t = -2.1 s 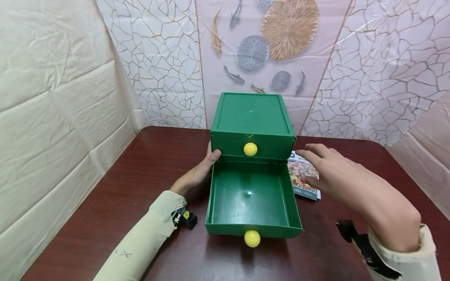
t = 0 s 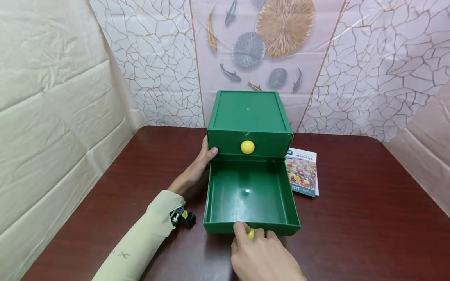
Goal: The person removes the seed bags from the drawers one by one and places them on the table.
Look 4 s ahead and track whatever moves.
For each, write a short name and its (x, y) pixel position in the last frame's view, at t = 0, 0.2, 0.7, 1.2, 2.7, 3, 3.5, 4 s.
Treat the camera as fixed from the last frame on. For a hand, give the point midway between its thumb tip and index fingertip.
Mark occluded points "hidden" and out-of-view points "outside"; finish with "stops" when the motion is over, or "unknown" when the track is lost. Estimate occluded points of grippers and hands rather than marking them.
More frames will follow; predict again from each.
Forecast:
green drawer with yellow knob: (250, 200) (251, 200) (247, 197) (249, 191) (247, 171) (247, 169) (246, 166) (245, 165)
right hand: (249, 245) (248, 244) (243, 241) (246, 230) (248, 189) (249, 186) (248, 181) (247, 178)

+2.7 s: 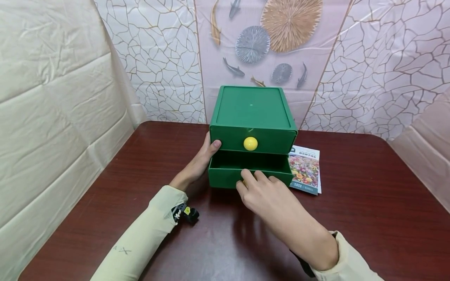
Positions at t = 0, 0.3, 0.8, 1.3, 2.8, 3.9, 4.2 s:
right hand: (251, 187) (252, 184) (251, 179) (250, 176) (253, 169) (252, 186) (250, 184)

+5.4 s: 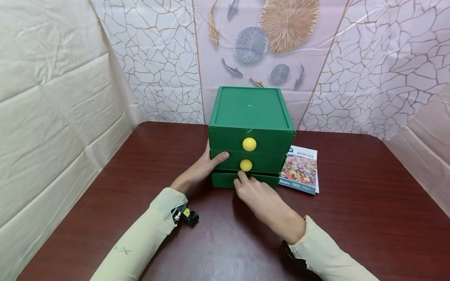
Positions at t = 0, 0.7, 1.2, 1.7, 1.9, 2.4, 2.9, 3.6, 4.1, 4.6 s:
green drawer with yellow knob: (245, 180) (245, 186) (247, 193) (248, 199) (247, 201) (247, 204) stops
right hand: (248, 185) (248, 196) (245, 210) (243, 227) (241, 230) (241, 235) (240, 242) (242, 243) (238, 236) (244, 213)

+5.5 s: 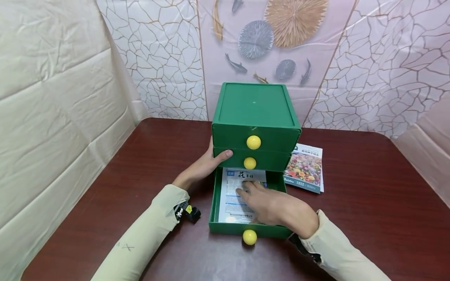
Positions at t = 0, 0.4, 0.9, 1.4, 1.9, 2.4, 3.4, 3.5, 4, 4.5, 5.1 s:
white printed seed bag: (242, 194) (242, 194) (244, 190) (246, 180) (247, 180) (250, 179) (268, 185) (270, 185) (298, 189) (316, 179) (314, 167)
right hand: (247, 206) (249, 210) (254, 205) (260, 185) (259, 181) (263, 184) unknown

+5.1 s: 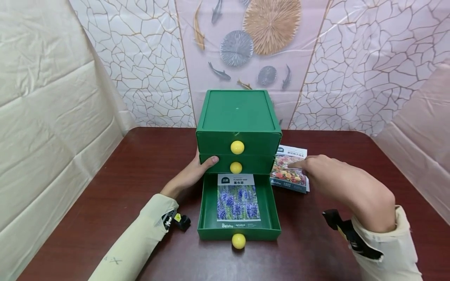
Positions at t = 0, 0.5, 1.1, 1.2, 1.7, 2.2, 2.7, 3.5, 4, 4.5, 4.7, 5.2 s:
white printed seed bag: (293, 168) (292, 163) (290, 158) (290, 159) (289, 163) stops
right hand: (302, 174) (297, 167) (293, 163) (292, 164) (285, 172) (284, 176) (285, 177) (286, 168) (286, 179) (264, 192) (255, 198) (240, 205)

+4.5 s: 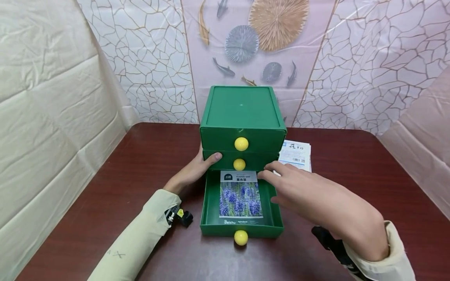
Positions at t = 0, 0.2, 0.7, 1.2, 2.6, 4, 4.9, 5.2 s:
lavender seed bag: (240, 197) (240, 197) (240, 197) (239, 197) (242, 198) (239, 180) (246, 181) (254, 187)
right hand: (268, 190) (259, 196) (243, 203) (240, 207) (244, 211) (247, 184) (252, 184) (257, 189)

